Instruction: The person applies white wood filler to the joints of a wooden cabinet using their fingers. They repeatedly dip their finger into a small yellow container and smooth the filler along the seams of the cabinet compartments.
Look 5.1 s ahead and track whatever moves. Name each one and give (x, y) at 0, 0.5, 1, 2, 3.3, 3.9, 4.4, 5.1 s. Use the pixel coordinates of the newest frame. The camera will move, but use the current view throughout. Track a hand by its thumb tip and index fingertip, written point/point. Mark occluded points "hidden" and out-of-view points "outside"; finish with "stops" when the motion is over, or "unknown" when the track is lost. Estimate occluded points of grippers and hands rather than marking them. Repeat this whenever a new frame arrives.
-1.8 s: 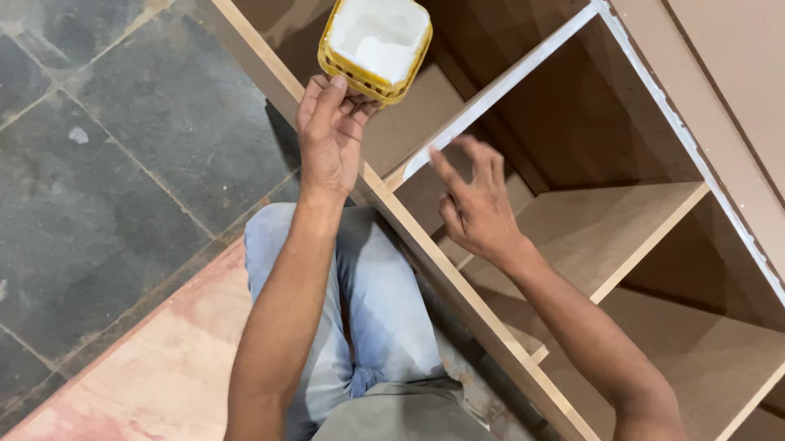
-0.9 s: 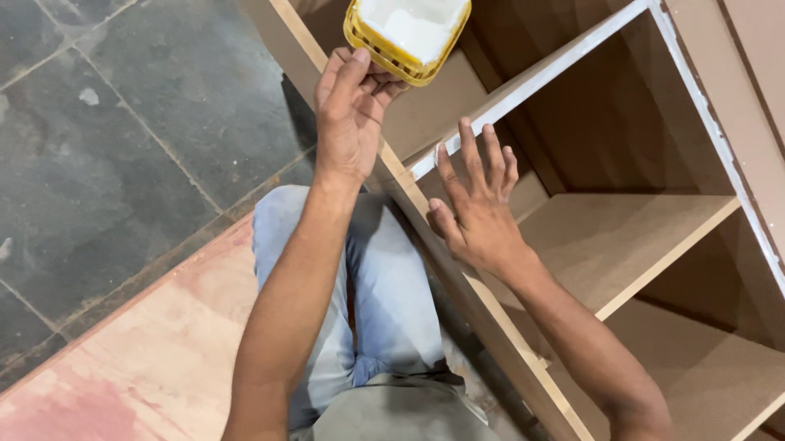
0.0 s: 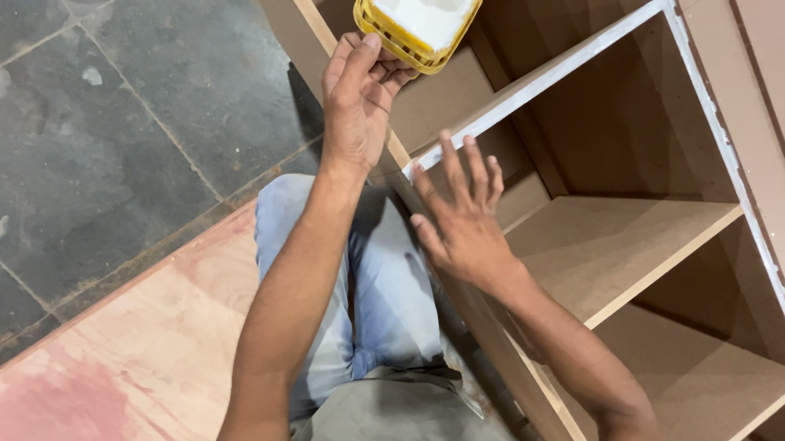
small yellow container of white filler: (417, 18) (419, 17) (413, 23) (487, 29) (564, 118) (527, 153) (496, 142) (580, 120)
left hand: (370, 42)/(377, 46) (370, 39)/(378, 45) (365, 46)/(374, 43) (428, 34)/(446, 22) (520, 166)/(519, 135) (508, 199)/(492, 177) (485, 184)/(469, 163) (532, 142)/(536, 138)
right hand: (414, 220)/(414, 169) (405, 223)/(408, 166) (451, 212)/(462, 142) (508, 245)/(580, 189) (514, 237)/(585, 157) (531, 256)/(555, 167) (517, 256)/(539, 189) (642, 177)/(672, 127)

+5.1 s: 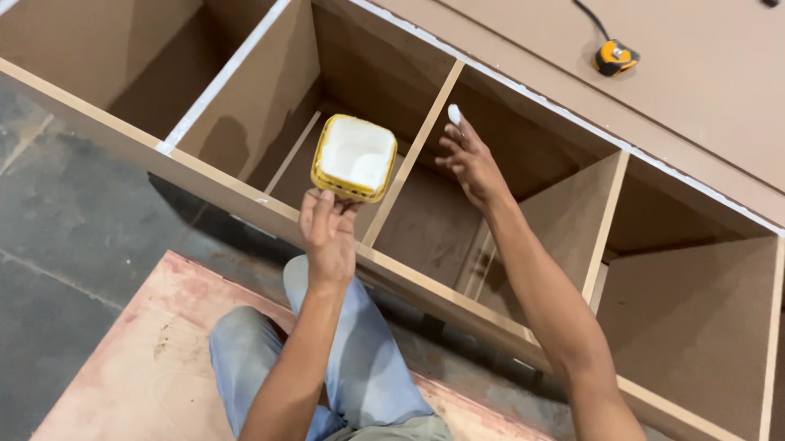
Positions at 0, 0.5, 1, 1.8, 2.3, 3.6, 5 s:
left hand: (326, 192)/(332, 185) (348, 190)/(348, 183) stops
right hand: (453, 160)/(457, 111) (464, 160)/(463, 105) (468, 166)/(446, 129) (478, 133)/(459, 85) (486, 113)/(483, 56) (487, 132)/(467, 88) (449, 182)/(425, 133)

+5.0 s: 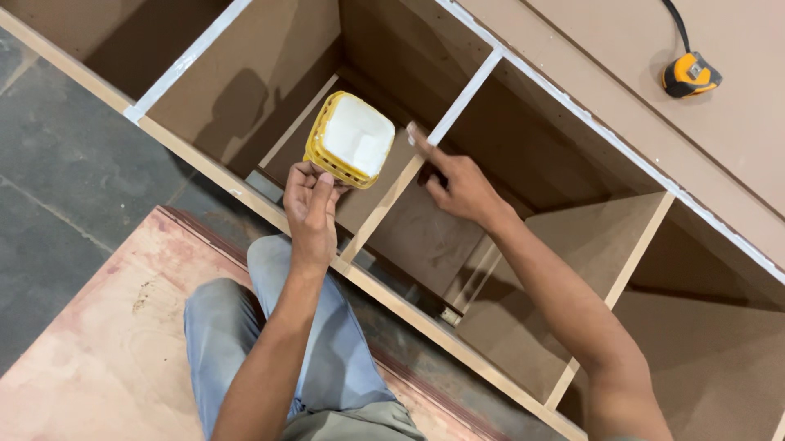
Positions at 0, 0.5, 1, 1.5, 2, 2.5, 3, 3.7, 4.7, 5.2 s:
small yellow container of white filler: (351, 140) (351, 139) (342, 137) (348, 149) (360, 164) (309, 197) (282, 174) (269, 139) (273, 139) (260, 147)
left hand: (326, 175)/(324, 166) (328, 176)/(326, 168) (320, 176)/(317, 165) (329, 183)/(330, 178) (345, 204)/(336, 187) (305, 251)/(286, 236) (258, 215)/(251, 204) (224, 180)/(245, 170) (227, 178)/(244, 161) (216, 187)/(235, 171)
right hand: (438, 180)/(422, 122) (451, 187)/(432, 137) (435, 211)/(412, 157) (472, 143)/(477, 87) (442, 230)/(448, 186) (356, 280)/(331, 225) (412, 244)/(395, 192) (411, 191)/(403, 144) (407, 215)/(378, 172) (414, 207)/(383, 159)

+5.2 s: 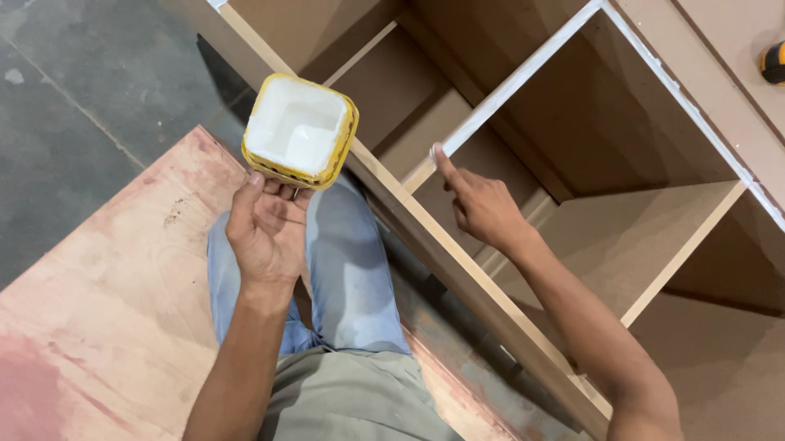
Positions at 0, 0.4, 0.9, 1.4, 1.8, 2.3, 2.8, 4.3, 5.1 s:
small yellow container of white filler: (300, 131) (305, 133) (298, 133) (300, 134) (301, 134) (306, 141) (317, 137) (434, 139) (414, 114)
left hand: (252, 175)/(273, 156) (256, 177)/(277, 155) (252, 178)/(273, 157) (252, 177)/(274, 161) (254, 179)/(276, 160) (262, 184)/(280, 166) (278, 182)/(292, 155) (403, 187)/(394, 176) (390, 149)/(380, 142)
right hand: (464, 202)/(436, 147) (441, 208)/(435, 159) (438, 230)/(426, 186) (432, 233)/(426, 182) (425, 236)/(417, 188) (443, 208)/(442, 156) (487, 170)/(482, 132) (495, 265)/(494, 226) (572, 126)/(606, 58)

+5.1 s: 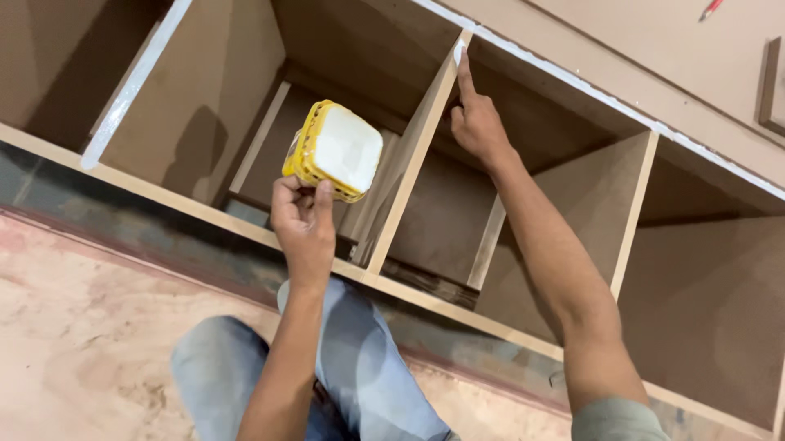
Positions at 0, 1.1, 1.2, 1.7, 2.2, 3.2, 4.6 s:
small yellow container of white filler: (335, 151) (353, 131) (353, 129) (354, 120) (359, 123) (326, 137) (311, 155)
left hand: (326, 185)/(314, 182) (355, 168)/(348, 167) (353, 168)/(348, 166) (356, 160)/(349, 157) (360, 161)/(353, 158) (315, 173)/(311, 168) (304, 198)/(296, 180)
right hand: (463, 117)/(469, 57) (458, 112)/(437, 60) (461, 101)/(445, 48) (470, 76)/(455, 37) (458, 106)/(440, 48) (445, 180)/(418, 133) (425, 225)/(402, 173)

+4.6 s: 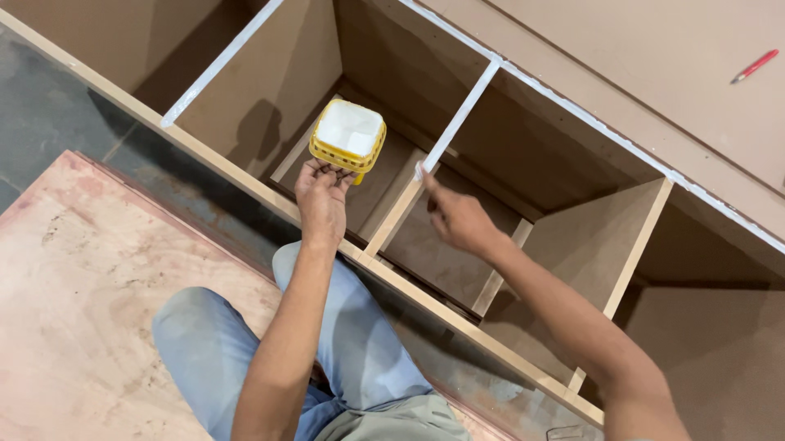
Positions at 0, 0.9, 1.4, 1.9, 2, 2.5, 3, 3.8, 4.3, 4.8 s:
small yellow container of white filler: (347, 138) (352, 125) (363, 141) (373, 172) (373, 171) (333, 174) (285, 186) (282, 193) (287, 198) (297, 192)
left hand: (334, 174)/(330, 157) (337, 162)/(332, 148) (333, 180)/(333, 168) (369, 212)/(353, 201) (369, 214)/(354, 201) (326, 210)/(314, 203) (274, 224)/(270, 208) (263, 229)/(266, 211) (268, 232)/(270, 215) (280, 232)/(280, 216)
right hand: (436, 220)/(422, 165) (436, 221)/(413, 178) (453, 201)/(432, 164) (432, 225)/(409, 179) (423, 227)/(395, 182) (449, 221)/(428, 174) (448, 221)/(420, 180) (430, 219)/(409, 187) (428, 199)/(425, 163) (438, 210)/(422, 178)

